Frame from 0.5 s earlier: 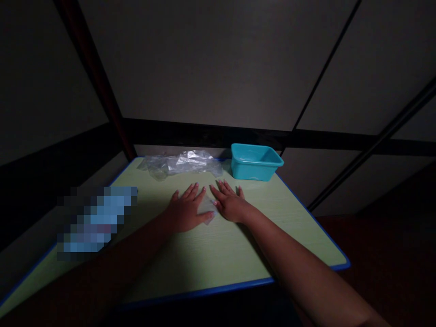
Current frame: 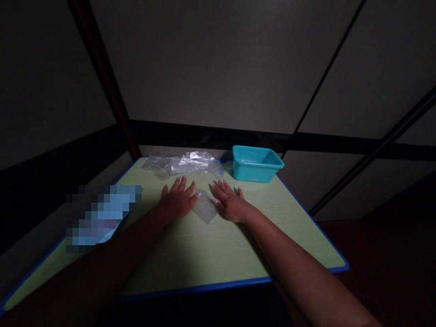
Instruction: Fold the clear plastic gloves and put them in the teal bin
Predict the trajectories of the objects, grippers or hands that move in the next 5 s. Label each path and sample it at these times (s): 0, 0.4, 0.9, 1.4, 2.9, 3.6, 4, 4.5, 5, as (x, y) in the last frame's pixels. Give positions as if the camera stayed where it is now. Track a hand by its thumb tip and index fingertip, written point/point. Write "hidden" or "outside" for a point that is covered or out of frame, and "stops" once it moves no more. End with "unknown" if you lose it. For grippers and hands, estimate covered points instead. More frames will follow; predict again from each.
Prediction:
clear plastic glove: (205, 207) (202, 204) (206, 201) (211, 202) (216, 202) (219, 197) (222, 195) (220, 198) (211, 199)
left hand: (198, 195)/(195, 182) (200, 195)/(192, 180) (206, 204)/(203, 187) (208, 207)/(205, 186) (208, 208)/(207, 190) unknown
right hand: (214, 202)/(212, 184) (205, 216)/(204, 192) (208, 215)/(212, 189) (220, 198)/(218, 186) (228, 197)/(233, 201) (230, 192)/(232, 194) (233, 186)/(234, 184) (227, 188)/(225, 184) (217, 191)/(216, 176)

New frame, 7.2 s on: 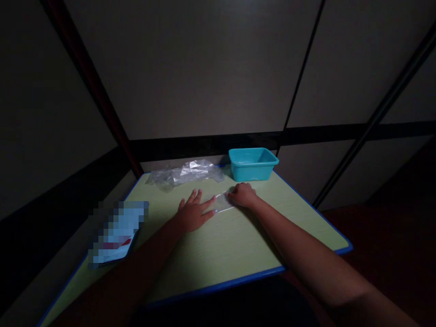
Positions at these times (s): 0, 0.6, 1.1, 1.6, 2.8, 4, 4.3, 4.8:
clear plastic glove: (221, 203) (222, 201) (216, 204) (214, 203) (231, 189) (254, 180) (285, 178) (278, 179)
clear plastic glove: hidden hidden (161, 178) (169, 177) (220, 210) stops
teal plastic bin: (253, 164) (253, 164) (253, 164) (253, 164) (253, 164) (253, 178) (269, 200) (274, 204)
left hand: (215, 211)/(214, 198) (214, 213)/(215, 198) (195, 186)/(187, 176) (195, 173)/(188, 170) (213, 199)/(211, 188) (235, 174)/(235, 169) (243, 195)/(240, 189) (252, 185)/(247, 180)
right hand: (227, 194)/(235, 195) (229, 188)/(231, 193) (231, 189)/(231, 192) (228, 190)/(227, 192) (238, 177)/(238, 178) (266, 161)/(265, 166) (305, 149)/(305, 155) (293, 154)/(293, 159)

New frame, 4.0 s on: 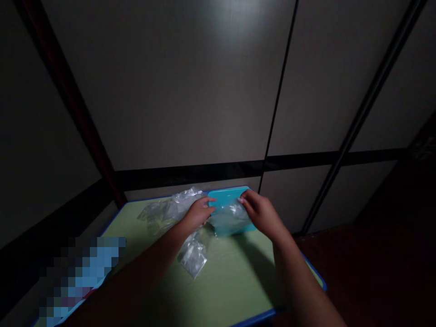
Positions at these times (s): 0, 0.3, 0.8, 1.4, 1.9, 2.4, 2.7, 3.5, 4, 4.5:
clear plastic glove: (230, 218) (254, 219) (250, 219) (250, 214) (248, 215) (255, 212) (249, 223) (241, 225) (238, 239) (241, 246)
teal plastic bin: (233, 211) (244, 239) stops
left hand: (215, 208)/(217, 201) (218, 235)/(218, 225) (224, 227)/(223, 219) (255, 215)/(256, 208) (251, 213)/(250, 219) (244, 217)/(242, 215) (258, 218)/(262, 194) (244, 228)/(241, 227) (236, 228)/(239, 221) (233, 234)/(234, 236)
right hand: (240, 200)/(240, 204) (270, 193)/(272, 197) (262, 195)/(264, 198) (253, 198)/(253, 200) (257, 192)/(258, 195) (263, 188)/(263, 191) (253, 198)/(249, 198) (250, 207)/(247, 196) (252, 222)/(246, 221) (249, 221)/(246, 221)

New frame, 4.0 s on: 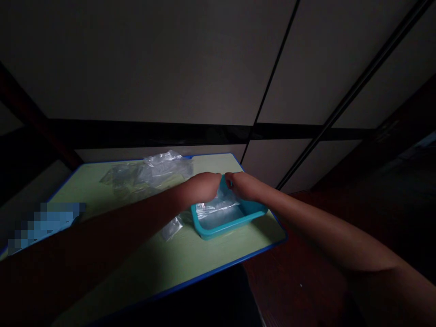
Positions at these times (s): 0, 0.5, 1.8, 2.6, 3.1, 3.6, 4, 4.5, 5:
left hand: (216, 194)/(220, 187) (213, 199)/(214, 201) (215, 207)/(213, 205) (214, 209)/(212, 203) (221, 199)/(219, 195) (212, 203)/(210, 200) (215, 201)/(212, 197) (230, 195)/(230, 180) (232, 194)/(234, 181)

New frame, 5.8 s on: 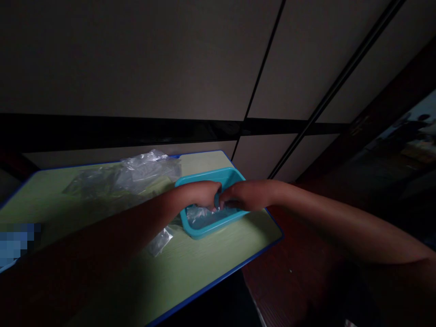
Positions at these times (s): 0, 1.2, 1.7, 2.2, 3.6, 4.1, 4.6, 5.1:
clear plastic glove: (206, 213) (212, 213) (215, 211) (212, 207) (207, 212) (205, 211) (212, 208) (212, 208)
right hand: (233, 208)/(224, 216) (223, 218)/(213, 214) (233, 210)/(219, 214) (230, 215)/(220, 224) (218, 205)/(197, 214) (222, 200)/(200, 205) (219, 188)/(204, 192) (221, 170)/(211, 170)

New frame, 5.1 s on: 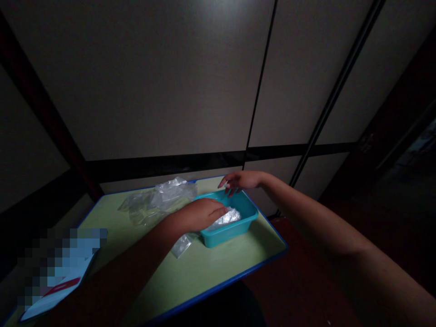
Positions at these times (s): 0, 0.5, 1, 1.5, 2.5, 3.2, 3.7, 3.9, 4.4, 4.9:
clear plastic glove: (182, 244) (182, 244) (182, 244) (182, 244) (173, 242) (192, 195) (178, 213) (179, 224) (184, 214) (185, 224)
teal plastic bin: (224, 218) (224, 218) (228, 214) (229, 184) (224, 183) stops
left hand: (229, 211)/(225, 219) (205, 196)/(210, 201) (174, 211)/(167, 192) (174, 219)/(171, 208) (147, 202)/(153, 204) (186, 233)/(184, 240) (181, 222)/(179, 205) (187, 230)/(184, 207) (168, 209)/(168, 214) (174, 209)/(181, 211)
right hand: (227, 188)/(220, 189) (257, 181)/(258, 186) (242, 197)/(240, 195) (242, 177)/(242, 181) (184, 251)/(182, 227) (201, 191)/(204, 199) (192, 205)/(193, 212) (182, 219)/(185, 223) (194, 200)/(197, 205) (183, 211)/(181, 213)

